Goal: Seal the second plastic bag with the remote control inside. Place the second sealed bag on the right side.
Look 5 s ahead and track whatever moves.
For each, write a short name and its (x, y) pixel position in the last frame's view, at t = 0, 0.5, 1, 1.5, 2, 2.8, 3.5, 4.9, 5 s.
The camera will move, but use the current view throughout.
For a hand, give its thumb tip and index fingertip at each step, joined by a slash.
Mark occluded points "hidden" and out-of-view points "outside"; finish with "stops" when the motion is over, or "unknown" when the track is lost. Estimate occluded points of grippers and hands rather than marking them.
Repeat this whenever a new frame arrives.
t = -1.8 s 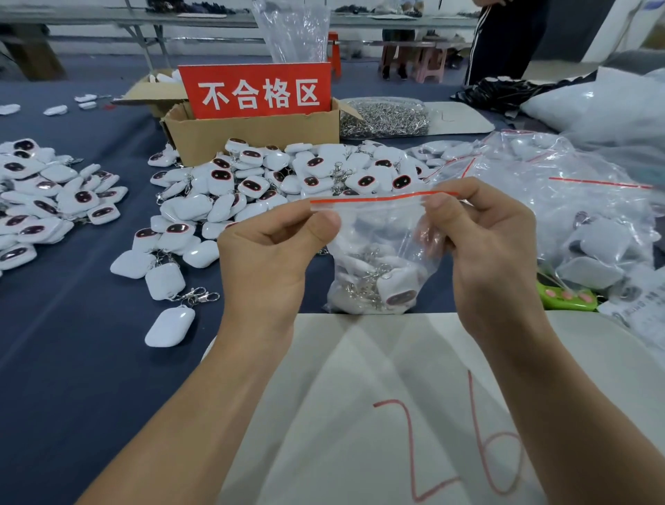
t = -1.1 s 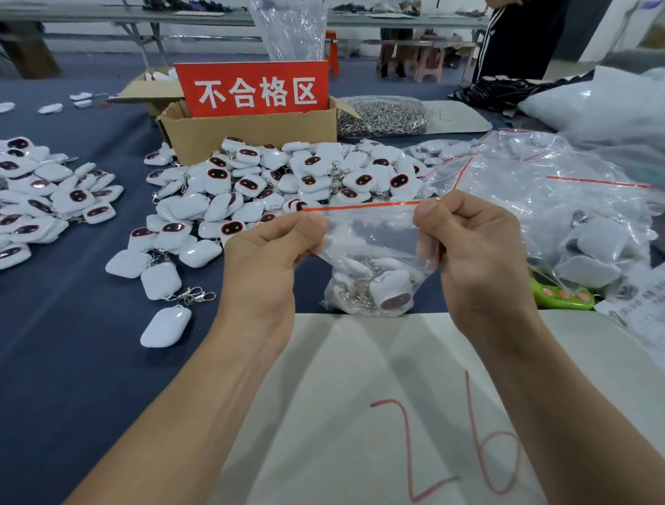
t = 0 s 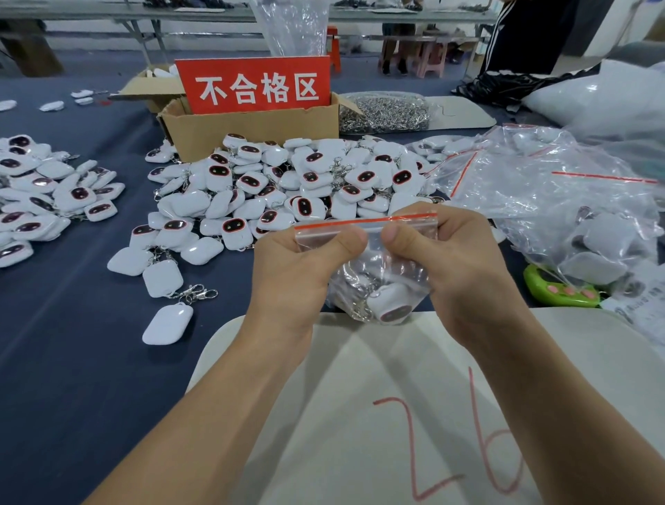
clear zip bag full of white remotes: (374, 271) (374, 271) (376, 273) (377, 278) (374, 266) (364, 248) (391, 241) (596, 200) (596, 200)
clear zip bag with red strip: hidden hidden hidden hidden hidden hidden hidden (464, 193) (424, 192)
left hand: (360, 239)/(363, 231) (360, 237)/(357, 229) (358, 239)/(359, 231) (372, 242)/(369, 236) (334, 211)/(357, 224) (296, 209)/(323, 214) (388, 259)/(391, 235) (442, 184)/(455, 133) (411, 189)/(437, 133)
right hand: (383, 233)/(378, 231) (385, 236)/(377, 229) (385, 237)/(386, 244) (374, 244)/(376, 249) (404, 215)/(386, 227) (368, 314)/(349, 263) (386, 242)/(385, 235) (471, 234)/(486, 178) (424, 233)/(430, 183)

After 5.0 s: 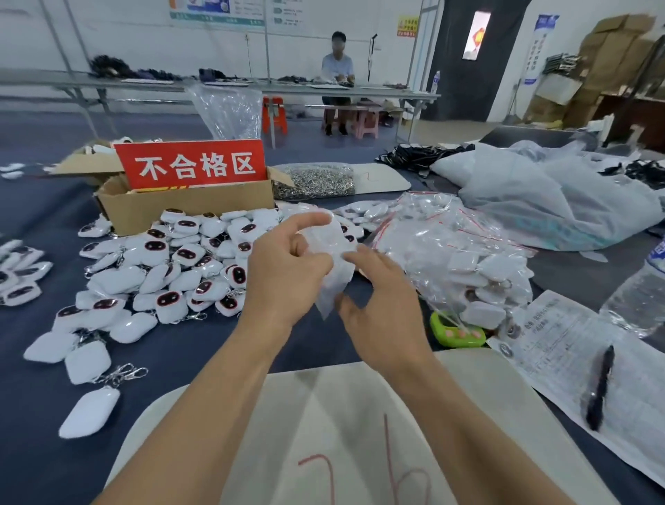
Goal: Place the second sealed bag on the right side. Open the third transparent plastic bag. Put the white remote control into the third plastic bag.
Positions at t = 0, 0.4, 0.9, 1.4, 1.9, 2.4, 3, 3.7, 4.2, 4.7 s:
clear zip bag with red strip: (332, 262) (280, 305) (289, 307) (251, 271) (254, 292) (110, 379) stops
white keychain remote: hidden hidden hidden hidden hidden (272, 319) (283, 326) (289, 324) (290, 323) (285, 320)
left hand: (319, 263)/(334, 218) (253, 285)/(262, 273) (238, 298)/(240, 283) (206, 305)/(225, 310) (187, 324)/(219, 275) (245, 348)/(265, 320) (285, 322)/(286, 308) (280, 315)/(288, 300) stops
right hand: (339, 296)/(339, 253) (262, 339)/(254, 343) (311, 295)/(300, 306) (352, 276)/(337, 282) (278, 303)/(278, 327) (276, 347)/(264, 316) (284, 310)/(282, 331) (288, 322)/(273, 324) (290, 319)/(272, 317) (278, 341)/(267, 321)

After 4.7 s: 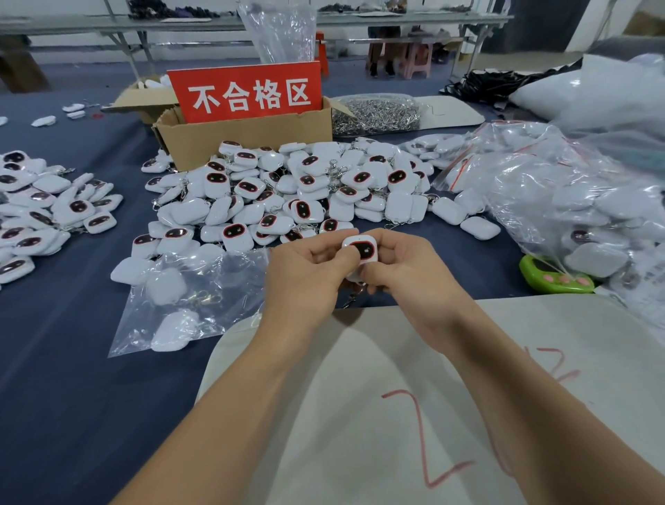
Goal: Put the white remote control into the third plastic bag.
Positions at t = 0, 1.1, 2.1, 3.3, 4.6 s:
clear zip bag with red strip: (189, 299) (189, 299) (169, 300) (276, 288) (242, 214)
white keychain remote: (359, 255) (360, 240) (375, 255) (392, 247) hidden
left hand: (354, 250)/(358, 233) (353, 236)/(348, 222) (318, 276)/(329, 219) (347, 287)/(333, 218) (282, 209)/(200, 135)
right hand: (357, 274)/(342, 253) (384, 249)/(371, 210) (386, 241)/(375, 243) (412, 247)/(385, 236) (365, 257)/(363, 218)

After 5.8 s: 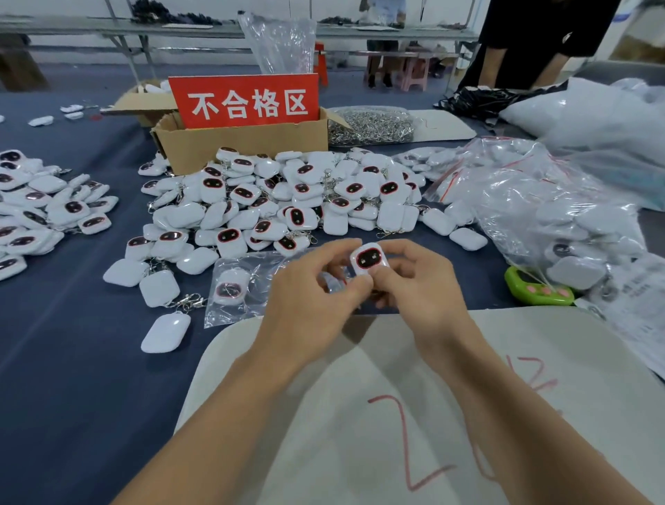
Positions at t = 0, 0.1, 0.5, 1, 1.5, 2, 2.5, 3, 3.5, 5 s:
clear zip bag with red strip: (260, 286) (260, 286) (260, 286) (260, 286) (260, 286) (260, 286) (260, 286) (260, 286) (260, 286) (269, 276)
white keychain remote: (370, 262) (358, 267) (364, 269) (367, 272) (363, 270) (367, 263) (369, 255) (371, 256) (358, 250) hidden
left hand: (368, 279)/(368, 243) (359, 279)/(365, 247) (353, 277)/(363, 245) (361, 268)/(368, 246) (358, 254)/(367, 238) (365, 251)/(366, 235) (359, 255)/(364, 242) (365, 257)/(373, 238) (342, 233)/(351, 242) (341, 265)/(350, 207)
right hand: (372, 271)/(366, 253) (368, 278)/(357, 265) (369, 268)/(358, 264) (372, 272)/(357, 268) (366, 266)/(349, 259) (374, 282)/(352, 257) (370, 260)/(373, 250) (373, 256)/(370, 242) (363, 248)/(363, 265) (357, 270)/(328, 269)

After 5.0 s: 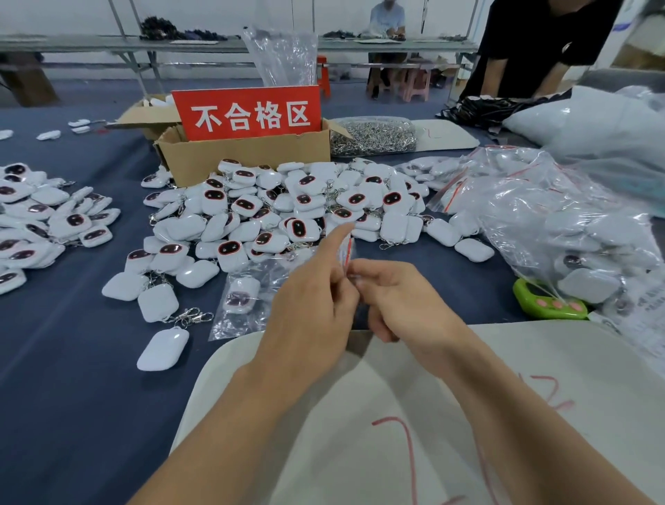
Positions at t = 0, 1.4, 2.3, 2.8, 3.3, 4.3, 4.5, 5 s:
clear zip bag with red strip: (268, 292) (249, 302) stops
white keychain remote: (394, 227) (361, 275) (361, 282) (365, 274) (364, 265) (361, 275) (360, 276) (374, 265)
left hand: (343, 279)/(353, 219) (341, 263)/(362, 240) (358, 265)/(364, 257) (359, 263)/(371, 249) (360, 261)/(357, 249) (351, 260)/(348, 244) (351, 258)/(348, 242) (363, 257)/(370, 243)
right hand: (360, 283)/(330, 282) (365, 281)/(347, 275) (365, 285)/(346, 279) (366, 295)/(350, 277) (365, 271)/(370, 247) (364, 275)/(347, 263) (364, 275)/(347, 264) (384, 251)/(359, 256)

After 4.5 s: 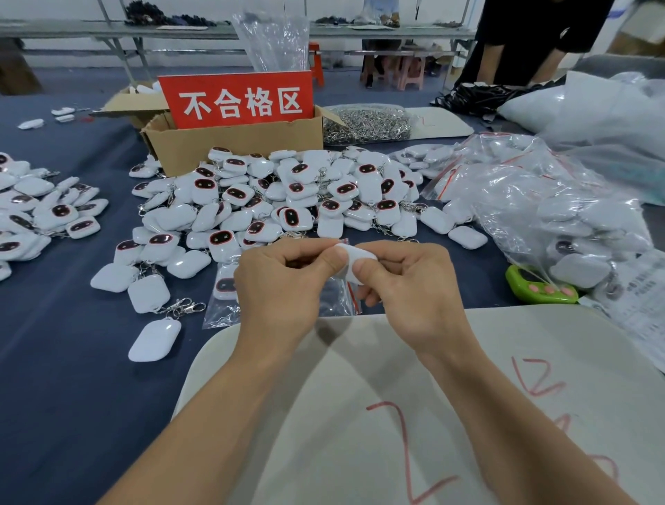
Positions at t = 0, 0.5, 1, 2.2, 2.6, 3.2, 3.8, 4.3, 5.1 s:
clear zip bag with red strip: (229, 289) (229, 289) (229, 289) (268, 269) (253, 273) (243, 253) (292, 278) (259, 278) (240, 286)
white keychain remote: (226, 282) (226, 282) (226, 282) (230, 281) (226, 280) (243, 273) (258, 268) (239, 269) (239, 269)
white keychain remote: (247, 294) (247, 294) (247, 294) (249, 292) (249, 294) (263, 295) (276, 295) (249, 292) (249, 292)
white keychain remote: (353, 263) (367, 252) (362, 260) (359, 263) hidden hidden (289, 273) (271, 270) hidden
white keychain remote: (404, 224) (404, 224) (404, 224) (404, 224) (404, 224) (402, 227) (403, 244) (381, 259) (355, 264)
left hand: (344, 245)/(341, 230) (356, 244)/(363, 230) (358, 252)/(364, 226) (333, 268)/(332, 282) (338, 266)/(355, 215) (204, 200)/(183, 148) (376, 312)/(393, 294) (362, 270)/(365, 260) (349, 255)/(354, 234)
right hand: (358, 263)/(340, 252) (377, 238)/(352, 244) (366, 257)/(348, 255) (369, 260)/(376, 258) (343, 277)/(327, 259) (401, 251)/(392, 216) (400, 260)/(398, 248) (397, 260)/(374, 250) (355, 257)/(344, 260)

